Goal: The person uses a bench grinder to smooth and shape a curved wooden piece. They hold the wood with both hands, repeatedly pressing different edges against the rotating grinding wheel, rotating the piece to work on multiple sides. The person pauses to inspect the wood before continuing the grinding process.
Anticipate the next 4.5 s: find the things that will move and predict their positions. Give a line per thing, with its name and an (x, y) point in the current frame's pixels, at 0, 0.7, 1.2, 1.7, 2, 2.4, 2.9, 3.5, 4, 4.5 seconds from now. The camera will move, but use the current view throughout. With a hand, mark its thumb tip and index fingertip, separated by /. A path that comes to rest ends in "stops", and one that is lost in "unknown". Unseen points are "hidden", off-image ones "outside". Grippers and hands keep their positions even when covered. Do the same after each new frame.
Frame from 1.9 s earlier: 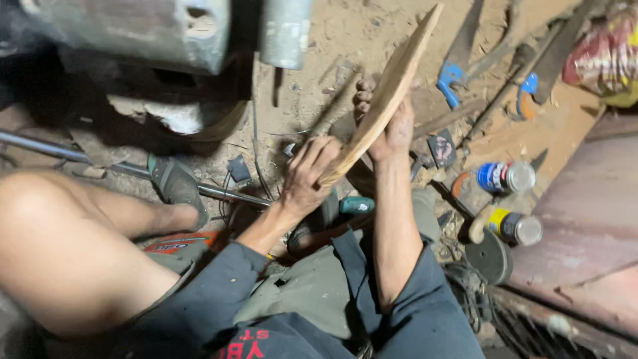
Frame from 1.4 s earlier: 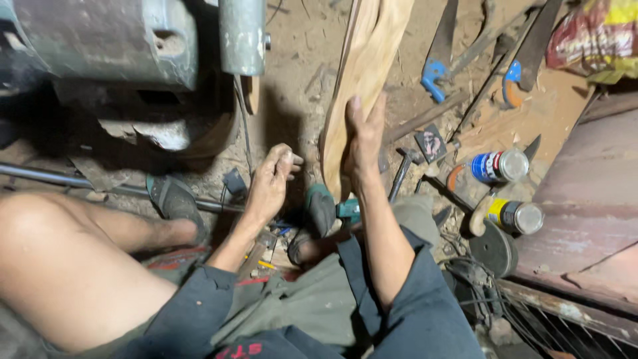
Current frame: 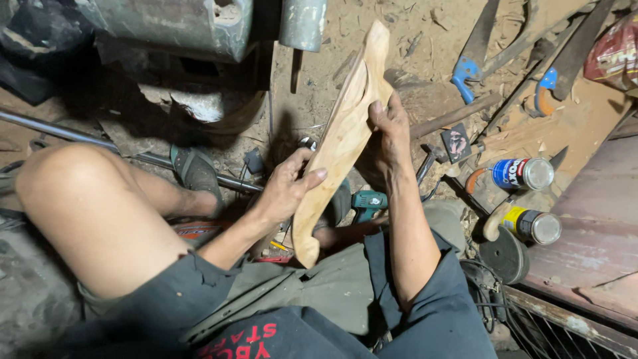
curved light wooden piece: (345, 140) (333, 126) (331, 117) (330, 116) (332, 117) (330, 117) (326, 129) (321, 139) (318, 146) (315, 159)
left hand: (325, 174)/(322, 161) (327, 154)/(337, 156) (327, 148)/(326, 135) (324, 134)/(335, 130) (323, 131)/(337, 131) (322, 131)/(334, 133) (320, 145)/(331, 146) (314, 159)/(325, 157) (312, 169)/(323, 166) (308, 183)/(320, 179)
right hand: (374, 105)/(375, 84) (351, 67)/(356, 45) (362, 54)/(353, 42) (353, 50)/(350, 31) (353, 47)/(354, 30) (351, 47)/(354, 28) (345, 63)/(346, 46) (338, 75)/(340, 58) (337, 88)/(342, 69) (331, 104)/(338, 85)

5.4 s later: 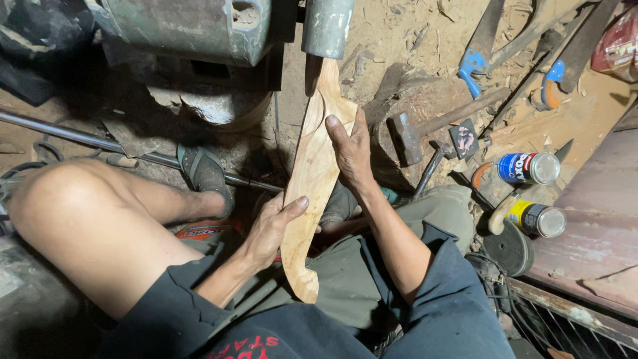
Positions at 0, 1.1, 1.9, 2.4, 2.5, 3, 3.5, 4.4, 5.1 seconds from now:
curved light wooden piece: (314, 172) (317, 181) (334, 192) (333, 183) (329, 180) (325, 176) (327, 185) (323, 178) (334, 175)
left hand: (305, 199)/(315, 197) (309, 205)/(319, 205) (332, 239)/(332, 214) (327, 214)/(332, 207) (323, 209)/(332, 206) (317, 207)/(327, 206) (322, 210)/(331, 210) (315, 209)/(326, 207) (327, 204)/(335, 202)
right hand: (332, 119)/(340, 99) (336, 112)/(335, 102) (357, 129)/(345, 116) (352, 118)/(346, 100) (348, 114)/(339, 100) (343, 113)/(336, 102) (345, 119)/(339, 109) (339, 116)/(334, 107) (357, 111)/(348, 97)

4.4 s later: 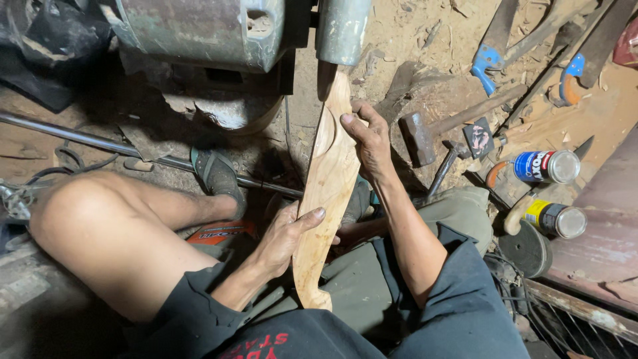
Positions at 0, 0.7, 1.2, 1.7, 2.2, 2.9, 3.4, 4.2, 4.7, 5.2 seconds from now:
curved light wooden piece: (329, 179) (340, 176) (332, 179) (358, 189) (349, 187) (333, 173) (356, 186) (376, 178) (459, 88) (426, 91)
left hand: (321, 210)/(332, 208) (332, 206)/(341, 203) (324, 211)/(334, 210) (359, 251)/(336, 210) (351, 234)/(341, 205) (327, 202)/(339, 202) (346, 217)/(345, 203) (373, 198)/(353, 172) (363, 204)/(346, 190) (395, 195)/(377, 188)
right hand: (346, 116)/(341, 107) (363, 111)/(355, 97) (349, 114)/(342, 105) (389, 125)/(366, 110) (374, 121)/(362, 109) (349, 108)/(343, 100) (382, 118)/(375, 103) (373, 147)/(407, 111) (453, 111)/(443, 87) (435, 104)/(410, 92)

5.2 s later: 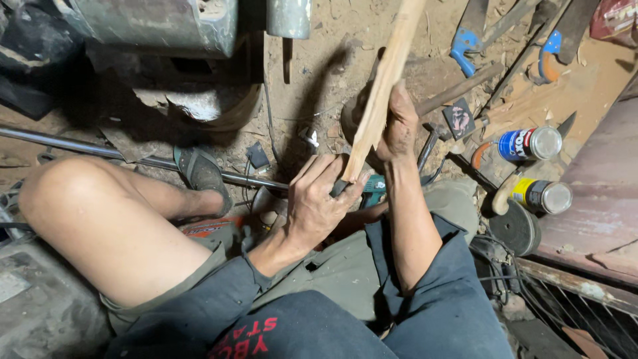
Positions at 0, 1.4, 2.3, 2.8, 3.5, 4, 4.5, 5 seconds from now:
curved light wooden piece: (389, 70) (369, 57) (329, 17) (329, 25) (335, 52) (356, 75) (388, 62) (344, 39)
left hand: (365, 174)/(347, 168) (349, 164)/(339, 158) (304, 110)/(326, 125) (303, 118)/(323, 132) (323, 161)/(333, 179) (333, 155)/(349, 179) (343, 179)/(334, 157) (332, 149)/(342, 161)
right hand: (401, 83)/(378, 73) (373, 71)/(374, 38) (324, 30)/outside (320, 37)/outside (339, 74)/(348, 47) (352, 95)/(367, 59) (396, 68)/(386, 43) (346, 40)/outside

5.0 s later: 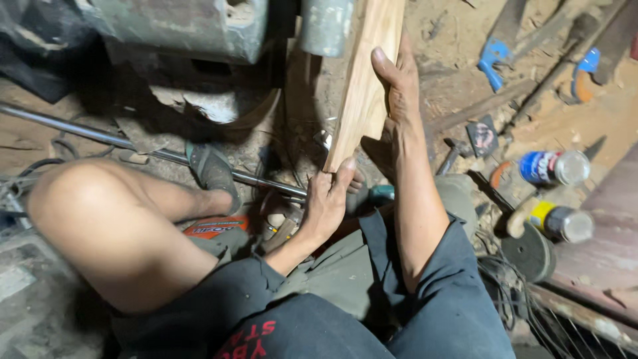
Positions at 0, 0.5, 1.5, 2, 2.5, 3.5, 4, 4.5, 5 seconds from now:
curved light wooden piece: (374, 55) (354, 37) (351, 39) (344, 60) (365, 126) (350, 112) (337, 111) (338, 117) (335, 137)
left hand: (352, 164)/(359, 175) (325, 134)/(344, 148) (319, 138)/(337, 153) (318, 167)/(334, 179) (347, 194)/(358, 208) (342, 161)/(350, 152) (329, 147)/(343, 147) (329, 151)/(344, 152) (330, 181)/(343, 177)
right hand: (375, 56)/(393, 15) (350, 34)/outside (340, 41)/outside (332, 68)/(356, 25) (376, 122)/(372, 109) (363, 81)/(375, 43) (344, 71)/(355, 37) (342, 78)/(358, 41) (340, 104)/(350, 74)

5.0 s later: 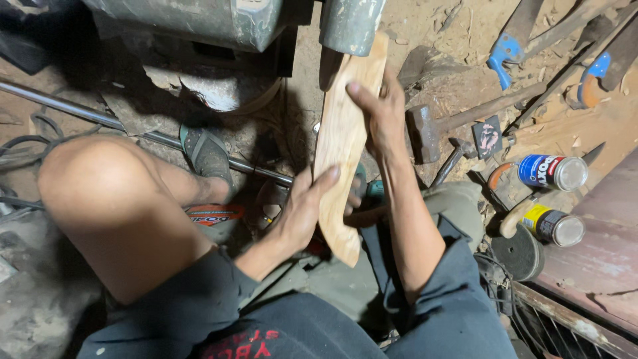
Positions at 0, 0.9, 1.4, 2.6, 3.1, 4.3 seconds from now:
curved light wooden piece: (343, 125) (393, 109) (391, 106) (355, 87) (353, 91) (353, 94)
left hand: (334, 170)/(348, 167) (357, 203)/(347, 170) (357, 199)/(347, 164) (346, 128)/(360, 129) (341, 132)/(357, 128) (342, 132)/(357, 129)
right hand: (350, 89)/(363, 57) (419, 95)/(394, 70) (419, 93)/(393, 67) (374, 47)/(406, 6) (369, 52)/(404, 7) (369, 53)/(408, 10)

